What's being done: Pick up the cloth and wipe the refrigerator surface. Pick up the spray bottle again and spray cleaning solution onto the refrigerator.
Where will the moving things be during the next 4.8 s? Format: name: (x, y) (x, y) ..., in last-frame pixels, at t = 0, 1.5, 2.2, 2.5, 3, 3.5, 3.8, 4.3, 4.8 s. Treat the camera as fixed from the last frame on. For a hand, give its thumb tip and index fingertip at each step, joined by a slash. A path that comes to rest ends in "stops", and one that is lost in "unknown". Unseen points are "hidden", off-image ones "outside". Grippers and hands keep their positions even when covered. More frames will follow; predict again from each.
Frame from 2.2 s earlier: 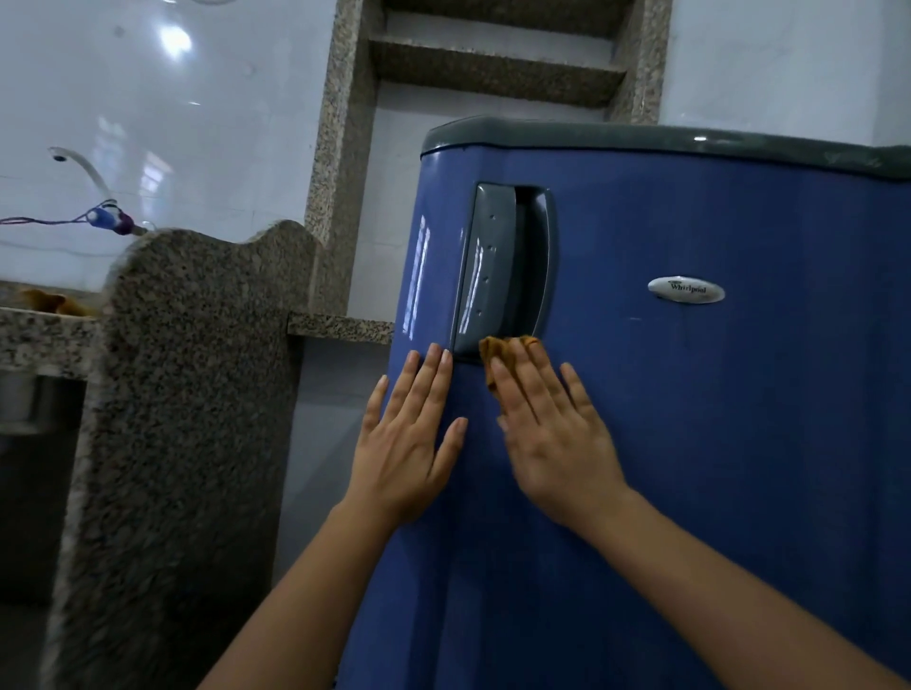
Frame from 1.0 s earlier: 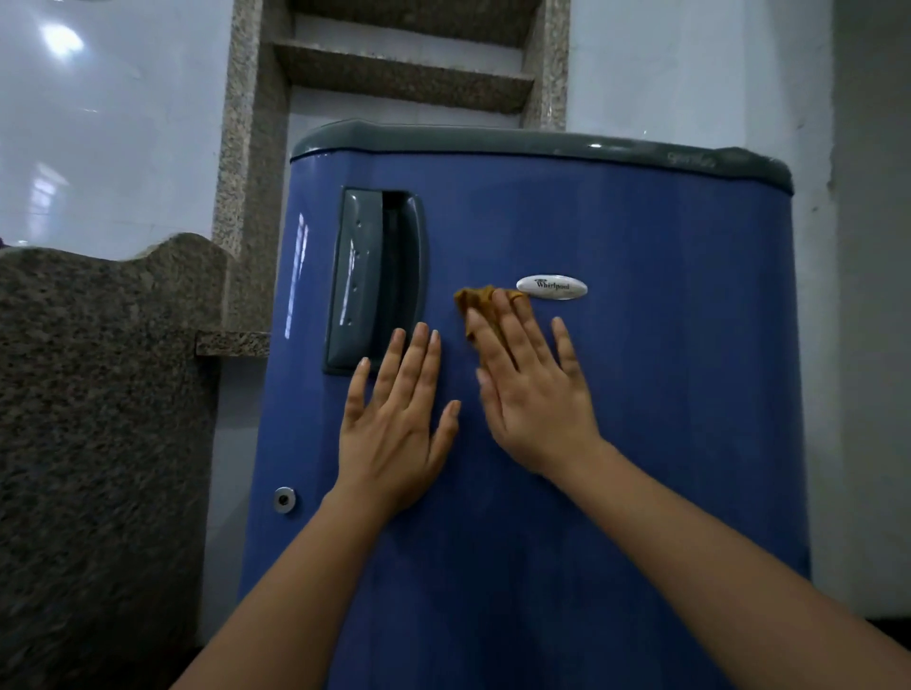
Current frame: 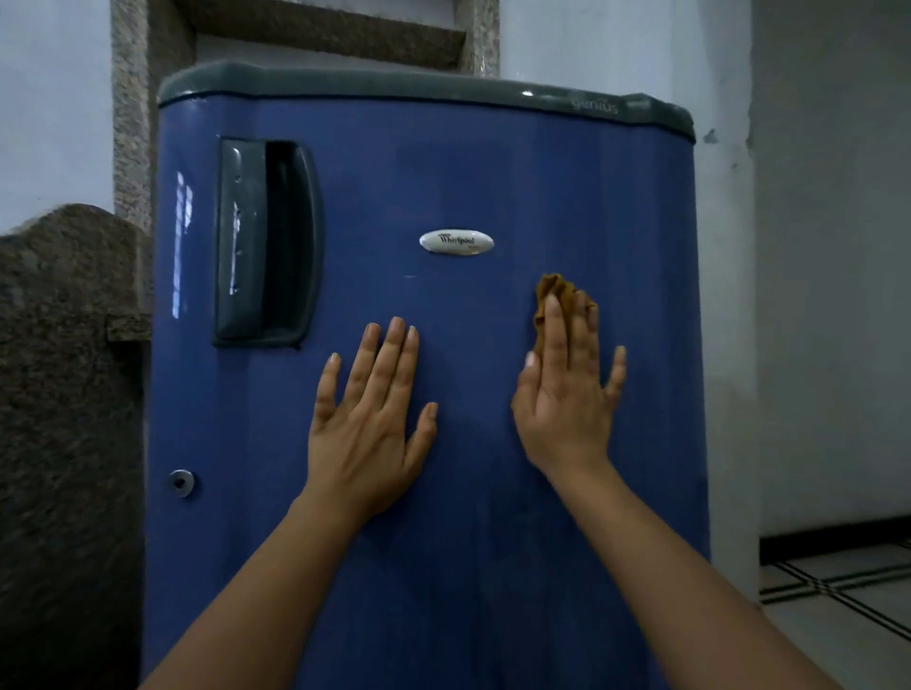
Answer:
mustard yellow cloth: (564, 302) (743, 407) (787, 513) outside outside outside outside outside outside
left hand: (425, 399)/(400, 331) (606, 443)/(585, 374) (678, 505)/(642, 441) (885, 599)/(823, 520) outside outside outside outside outside
right hand: (537, 353)/(562, 297) (663, 445)/(700, 400) (717, 508)/(733, 451) (879, 578)/(887, 544) outside outside outside outside outside

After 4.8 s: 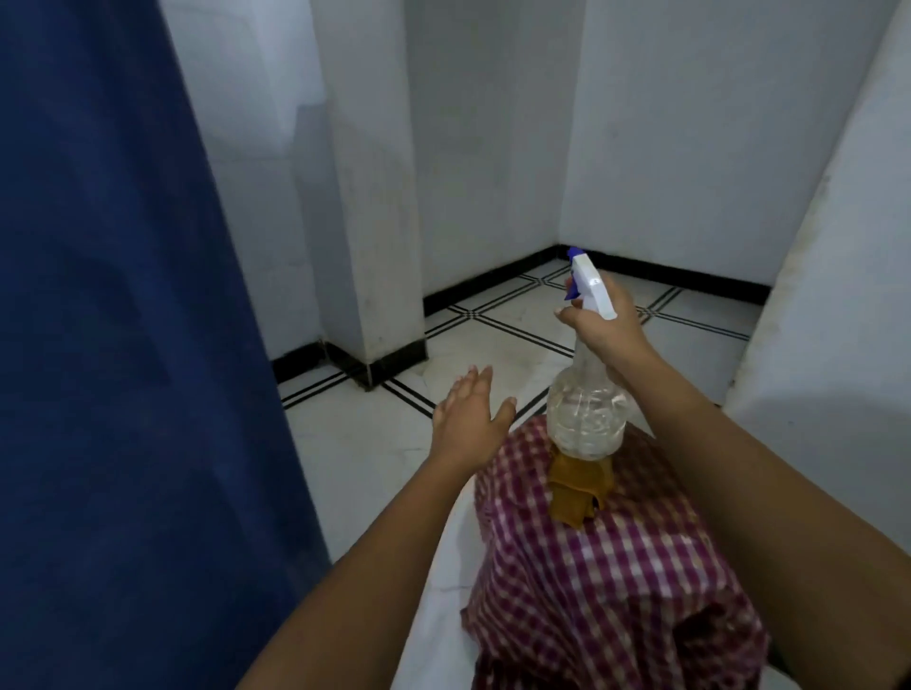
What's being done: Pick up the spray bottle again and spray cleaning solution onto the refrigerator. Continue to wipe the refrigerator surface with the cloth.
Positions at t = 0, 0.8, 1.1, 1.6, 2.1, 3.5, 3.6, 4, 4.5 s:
mustard yellow cloth: (578, 487) (578, 487) (578, 487) (578, 487) (578, 487) (578, 487) (578, 487) (598, 489) (594, 484)
clear spray bottle with white and blue nozzle: (588, 373) (72, 508) outside outside outside (670, 406) stops
left hand: (510, 393)/(485, 360) (33, 438)/outside outside outside outside (651, 417)/(642, 388) (654, 423)/(645, 391) (608, 444)/(606, 430) (583, 453)/(570, 453)
right hand: (557, 309)/(564, 292) (123, 353)/(82, 329) outside outside outside (636, 352)/(637, 326) (641, 357)/(643, 334) (640, 366)/(661, 359) (647, 410)/(665, 397)

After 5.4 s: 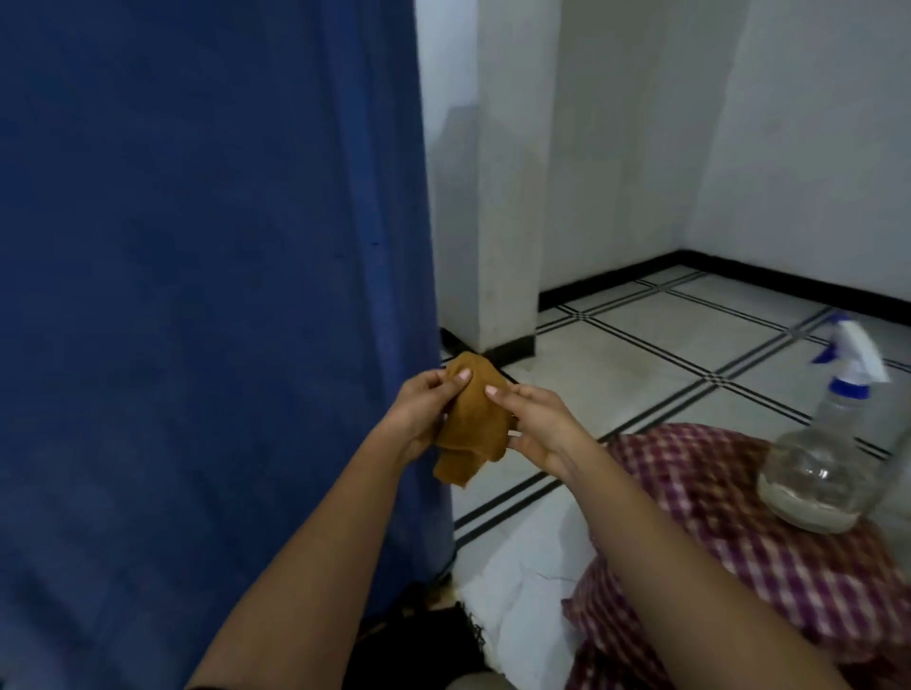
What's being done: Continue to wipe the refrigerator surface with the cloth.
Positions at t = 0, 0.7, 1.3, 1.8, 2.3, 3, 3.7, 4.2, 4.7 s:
mustard yellow cloth: (473, 420) (258, 272) (42, 238) outside outside (144, 273) (377, 281) (403, 227) (405, 260)
left hand: (473, 370)/(476, 381) (124, 317)/(127, 276) outside outside outside (5, 360)/outside (278, 321)/(259, 254) (337, 224)/(313, 156) (342, 286)/(334, 223)
right hand: (487, 389)/(485, 392) (247, 270)/(272, 243) outside outside outside (98, 306)/(79, 241) (360, 281)/(386, 244) (377, 240)/(406, 199) (381, 273)/(407, 230)

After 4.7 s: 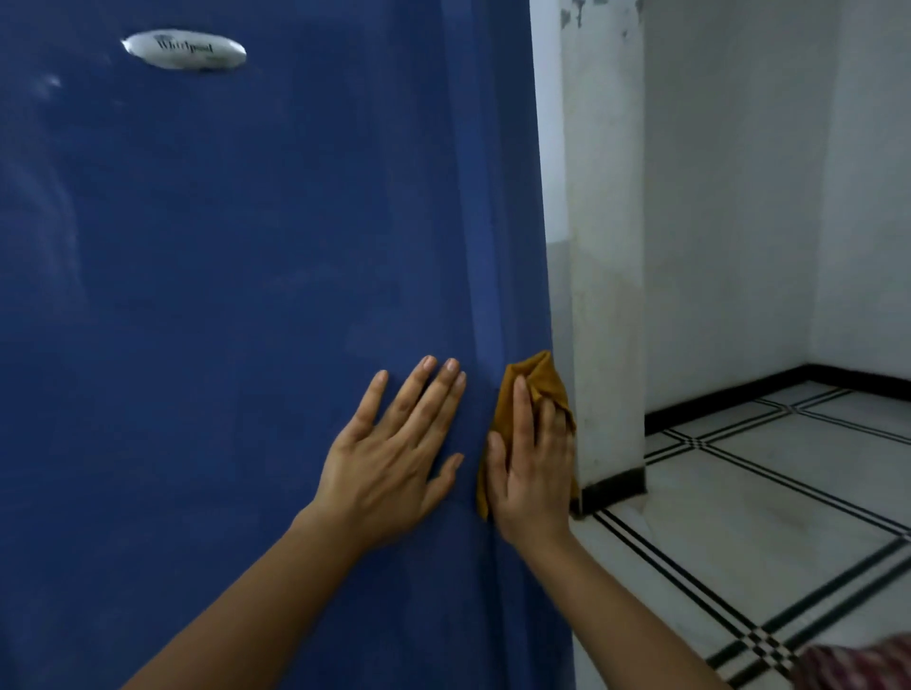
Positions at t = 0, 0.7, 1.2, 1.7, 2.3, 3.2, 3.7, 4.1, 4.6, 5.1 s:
mustard yellow cloth: (527, 408) (533, 610) outside outside outside (427, 646) (338, 646) outside (142, 641) (126, 630)
left hand: (453, 438)/(446, 368) (471, 636)/(463, 562) outside/(464, 657) outside outside outside/(299, 658) outside/(210, 658) (235, 658)/(244, 678) (131, 606)/(112, 559) (202, 610)/(146, 539)
right hand: (496, 422)/(524, 371) (510, 612)/(540, 566) outside/(563, 682) outside outside (389, 668)/(431, 597) (326, 662)/(323, 608) outside (197, 592)/(206, 512) (184, 572)/(186, 498)

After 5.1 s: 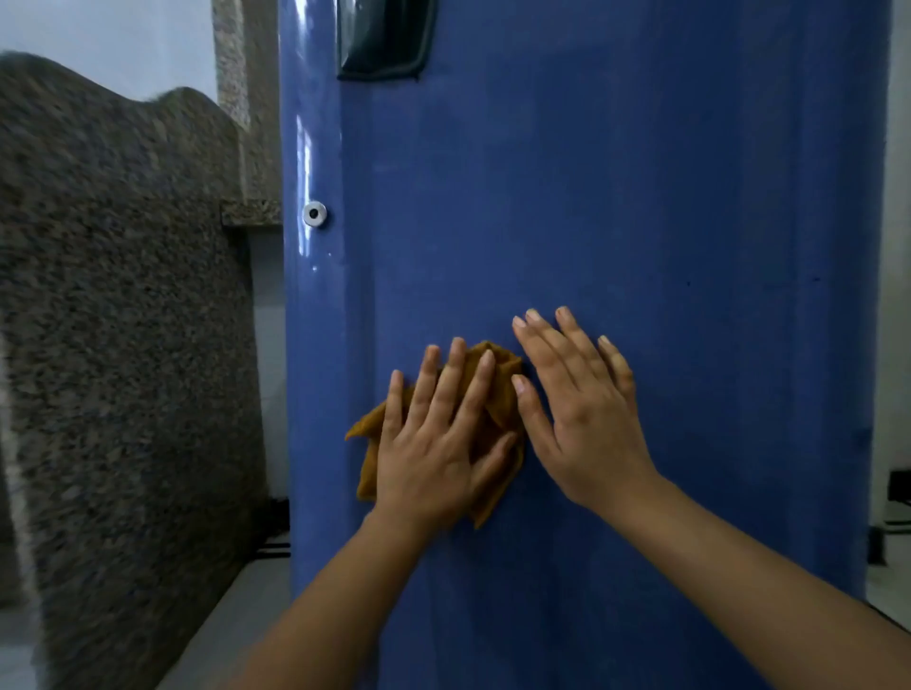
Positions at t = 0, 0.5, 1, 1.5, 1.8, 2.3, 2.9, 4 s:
mustard yellow cloth: (455, 420) (355, 318) (321, 234) (320, 228) (320, 239) (316, 275) (334, 401) outside
left hand: (510, 423)/(479, 350) (387, 297)/(301, 252) (340, 212)/(280, 157) (344, 210)/(282, 153) (346, 227)/(278, 176) (327, 243)/(267, 209) (359, 381)/(286, 343) (329, 677)/(282, 652)
right hand: (522, 369)/(522, 316) (413, 318)/(419, 265) (351, 253)/(369, 203) (343, 208)/(378, 174) (349, 229)/(384, 198) (357, 316)/(386, 275) (404, 451)/(413, 385) (350, 661)/(345, 581)

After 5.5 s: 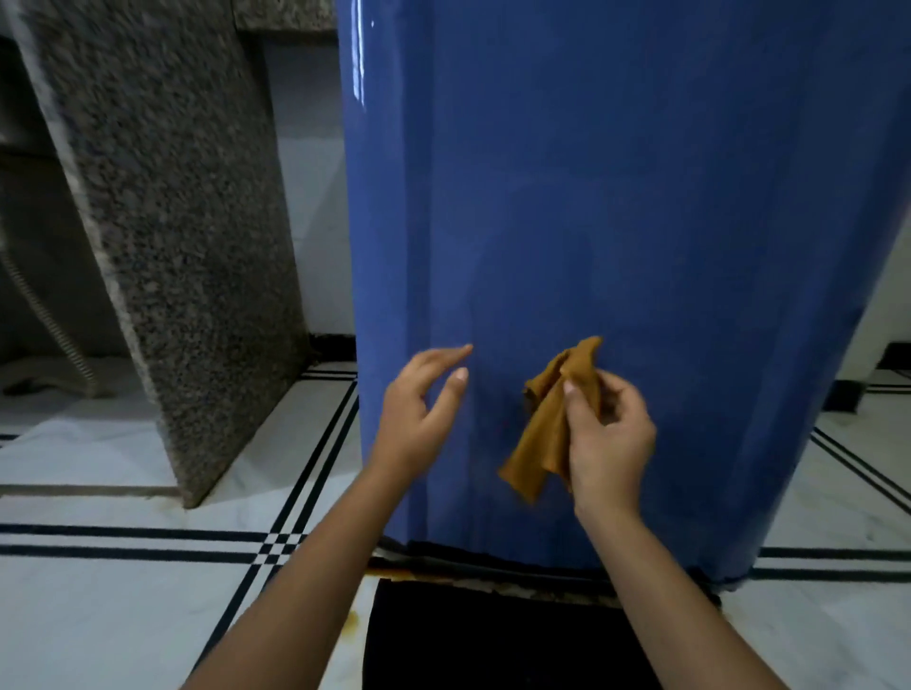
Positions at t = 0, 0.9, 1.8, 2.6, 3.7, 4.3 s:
mustard yellow cloth: (552, 417) (556, 381) (532, 529) (636, 534) (630, 361) (687, 271)
left hand: (466, 364)/(476, 343) (434, 406)/(420, 350) (434, 532)/(428, 479) (504, 487)/(496, 436) (531, 379)/(521, 318) (519, 306)/(500, 240)
right hand: (573, 379)/(583, 371) (518, 374)/(545, 333) (510, 520)/(558, 508) (632, 515)/(686, 522) (582, 361)/(600, 311) (642, 256)/(709, 202)

